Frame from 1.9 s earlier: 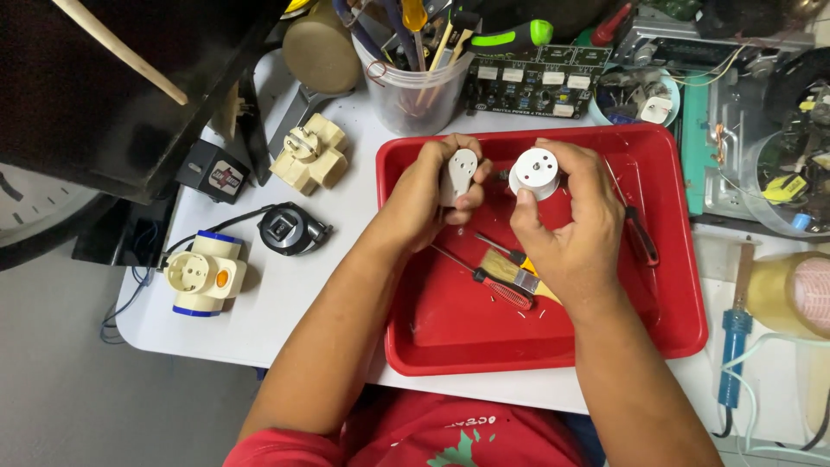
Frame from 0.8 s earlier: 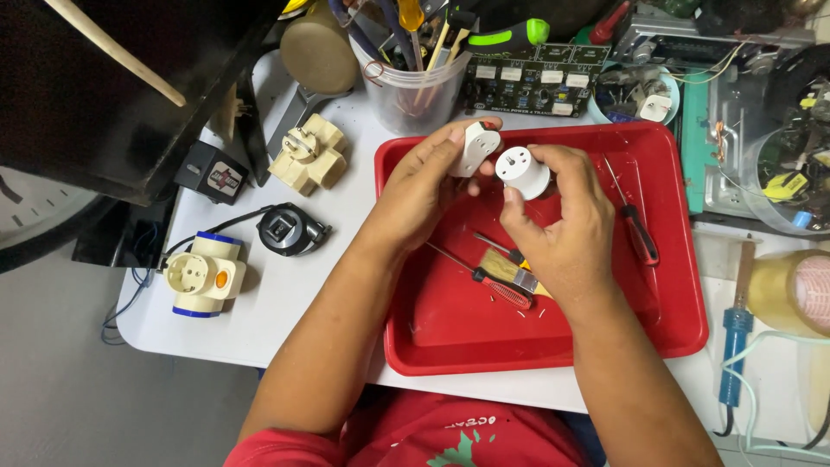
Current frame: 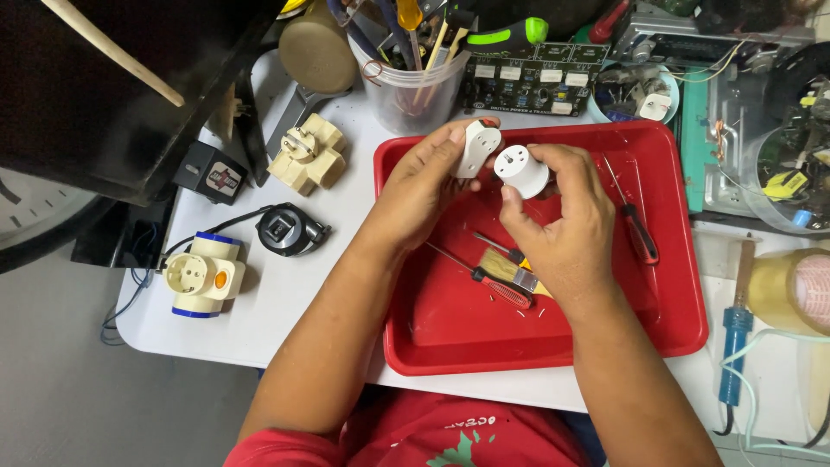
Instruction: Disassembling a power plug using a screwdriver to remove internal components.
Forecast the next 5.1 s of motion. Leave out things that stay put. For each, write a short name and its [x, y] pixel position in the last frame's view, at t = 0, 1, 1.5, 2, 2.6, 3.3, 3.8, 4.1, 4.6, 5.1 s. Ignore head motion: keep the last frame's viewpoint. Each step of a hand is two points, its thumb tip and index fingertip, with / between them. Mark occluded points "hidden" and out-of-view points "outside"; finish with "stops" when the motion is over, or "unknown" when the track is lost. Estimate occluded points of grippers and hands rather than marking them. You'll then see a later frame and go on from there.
white two-pin plug body: [476, 148] [494, 144] [497, 150] [492, 161] [491, 172] [488, 161] stops
left hand: [459, 134]/[488, 120] [483, 145]/[499, 123] [490, 151]/[501, 125] [485, 148]/[503, 120] [482, 149]/[508, 131] [478, 144]/[501, 120] [478, 146]/[505, 124] [478, 145]/[503, 126] [480, 145]/[506, 126] [477, 146]/[498, 124]
right hand: [510, 189]/[535, 152] [507, 186]/[533, 156] [509, 183]/[537, 150] [509, 178]/[541, 143] [503, 188]/[532, 145] [511, 186]/[544, 143] [496, 185]/[530, 144] [493, 186]/[525, 143] [495, 186]/[526, 142] [511, 188]/[553, 152]

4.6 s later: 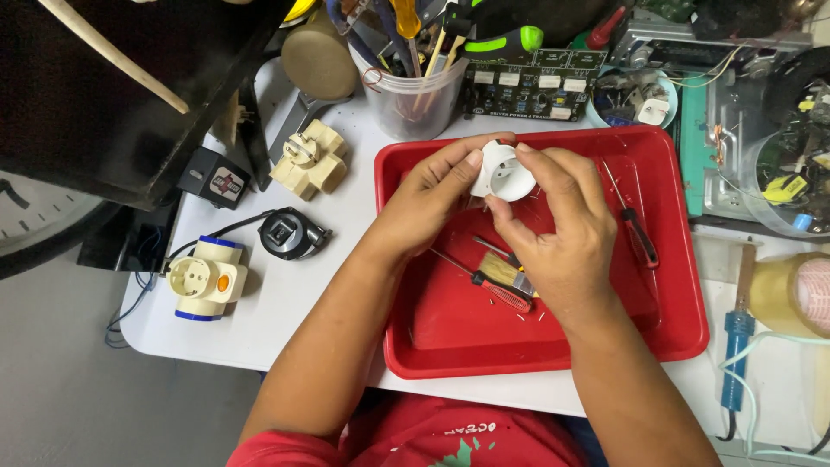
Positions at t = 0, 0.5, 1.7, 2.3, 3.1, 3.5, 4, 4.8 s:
white round socket cup: [510, 174] [518, 169] [542, 161] [561, 157] [579, 157] [581, 149] [554, 159] [534, 167]
right hand: [493, 191]/[522, 147] [509, 192]/[549, 157] [530, 184]/[575, 145] [553, 182]/[579, 137] [601, 171]/[585, 134] [616, 159]/[594, 126] [546, 183]/[579, 146] [527, 192]/[563, 146]

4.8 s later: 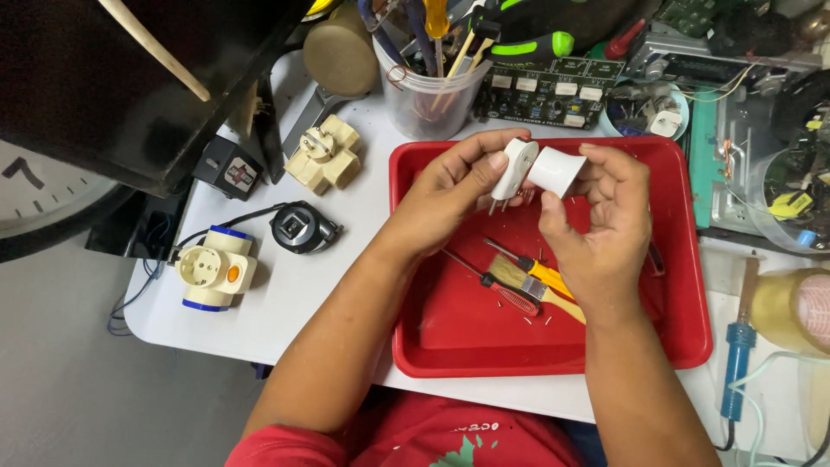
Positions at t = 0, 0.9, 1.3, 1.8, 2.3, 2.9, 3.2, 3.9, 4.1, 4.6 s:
white two-pin plug body: [515, 170] [511, 178] [510, 176] [512, 174] [512, 176] [511, 175] [511, 167] [496, 169] [496, 168] [503, 161]
white round socket cup: [555, 171] [540, 180] [541, 182] [548, 174] [546, 172] [539, 180] [532, 179] [519, 181] stops
left hand: [505, 160]/[527, 137] [507, 165]/[536, 150] [506, 165]/[536, 148] [507, 162]/[532, 139] [509, 166]/[533, 140] [507, 168]/[533, 145] [505, 164]/[533, 145] [493, 156]/[516, 150] [493, 157]/[531, 146] [498, 157]/[530, 160]
right hand: [546, 196]/[586, 152] [520, 193]/[562, 157] [518, 192]/[563, 158] [529, 198]/[583, 160] [525, 197]/[580, 158] [510, 196]/[569, 162] [503, 196]/[559, 164] [489, 203]/[540, 166] [487, 202]/[535, 163] [487, 201]/[528, 161]

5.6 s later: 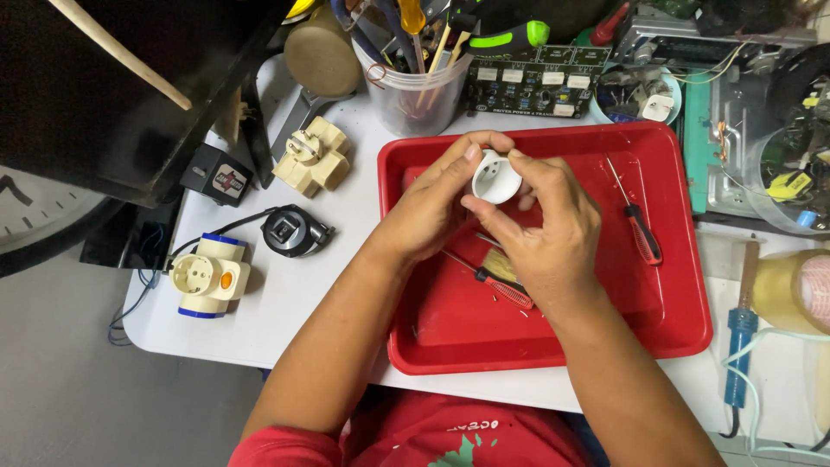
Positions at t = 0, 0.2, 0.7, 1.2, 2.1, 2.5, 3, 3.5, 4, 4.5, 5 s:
white two-pin plug body: [488, 156] [487, 154] [443, 160] [461, 145] [459, 178] [461, 178] [433, 167] [446, 173] [450, 178] [453, 178] [460, 177]
white round socket cup: [495, 179] [496, 176] [460, 148] [470, 165] [478, 170] [478, 171] [446, 150] [459, 158] [464, 161] [468, 165] [472, 173]
copper wire coil: hidden hidden [516, 186] [516, 186] [555, 160] [558, 158] [653, 136] [633, 137] [626, 136] [625, 138] [612, 139]
left hand: [477, 151]/[510, 151] [476, 150]/[506, 146] [434, 119]/[471, 110] [448, 132]/[491, 127] [456, 137]/[497, 129] [460, 139]/[498, 132] [422, 118]/[466, 111] [439, 126]/[480, 120] [442, 129]/[486, 123] [448, 132]/[489, 124] [456, 141]/[497, 125]
right hand: [467, 196]/[513, 162] [466, 198]/[514, 160] [718, 132]/[702, 125] [507, 208]/[515, 164] [545, 174]/[569, 143] [552, 171]/[569, 141] [649, 152]/[674, 112] [632, 146]/[643, 128] [620, 154]/[642, 118] [620, 156]/[640, 121] [605, 162]/[630, 126]

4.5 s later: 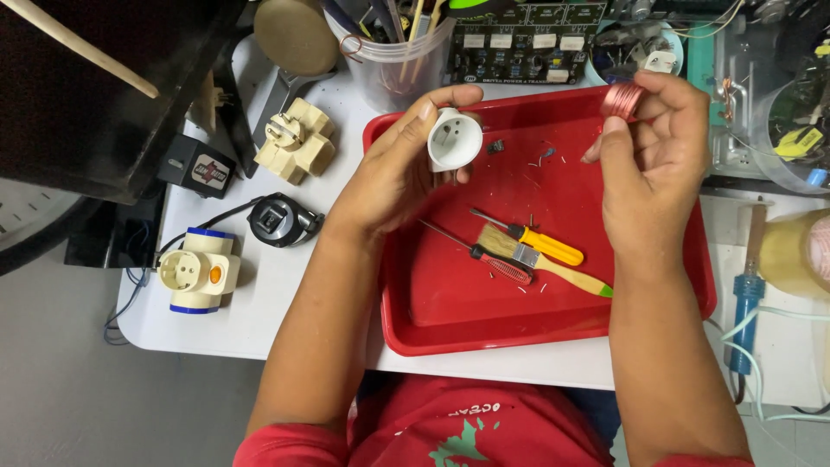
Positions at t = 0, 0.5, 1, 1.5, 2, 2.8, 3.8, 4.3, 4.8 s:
white two-pin plug body: [440, 156] [447, 154] [448, 157] [452, 160] [453, 161] [413, 150] [415, 112] [420, 115] [430, 117]
white round socket cup: [455, 140] [460, 149] [466, 150] [469, 153] [471, 155] [421, 130] [427, 136] [431, 139] [441, 141]
copper wire coil: [622, 101] [608, 103] [579, 122] [569, 127] [569, 128] hidden hidden [493, 125] [503, 135]
left hand: [431, 105]/[476, 95] [440, 114]/[484, 96] [447, 118]/[491, 102] [452, 118]/[496, 105] [455, 121]/[498, 107] [394, 96]/[447, 75] [400, 101]/[456, 78] [405, 101]/[461, 80] [417, 107]/[469, 88]
right hand: [617, 121]/[638, 82] [602, 129]/[627, 87] [568, 137]/[592, 101] [560, 138]/[583, 99] [565, 143]/[589, 105] [476, 204]/[473, 178] [448, 156]/[446, 138] [493, 147]/[478, 90] [503, 156]/[501, 114]

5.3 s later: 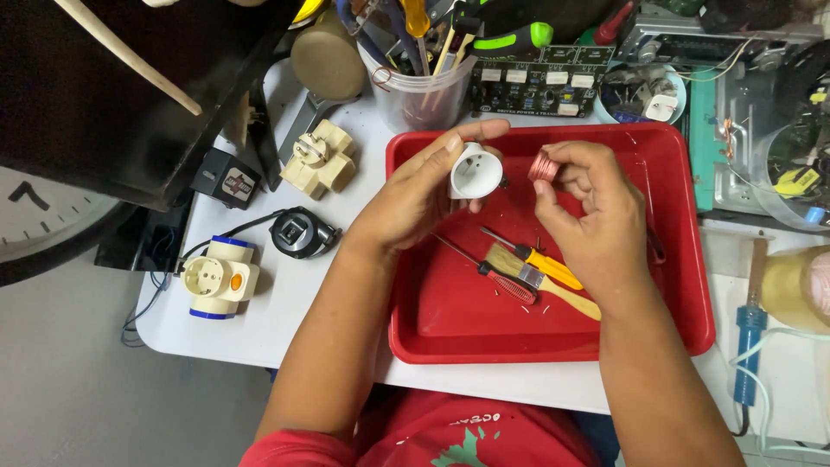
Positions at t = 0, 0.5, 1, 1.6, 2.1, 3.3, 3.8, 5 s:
white two-pin plug body: [466, 153] [465, 154] [467, 153] [466, 156] [468, 157] [471, 157] [471, 157] [480, 179]
white round socket cup: [476, 174] [477, 174] [477, 174] [478, 176] [478, 176] [481, 178] [483, 178] [552, 176]
copper wire coil: [543, 167] [556, 165] [548, 157] [548, 158] [523, 174] [557, 168] [525, 201] [522, 205]
left hand: [460, 142]/[503, 126] [462, 142]/[504, 127] [462, 142]/[503, 129] [463, 142]/[505, 127] [465, 144]/[506, 130] [465, 147]/[504, 133] [466, 145]/[506, 132] [472, 140]/[524, 148]
right hand: [539, 189]/[549, 154] [540, 186]/[551, 164] [551, 174]/[548, 164] [555, 176]/[554, 162] [546, 183]/[528, 176] [549, 178]/[578, 142] [519, 213]/[530, 190] [549, 192]/[574, 148]

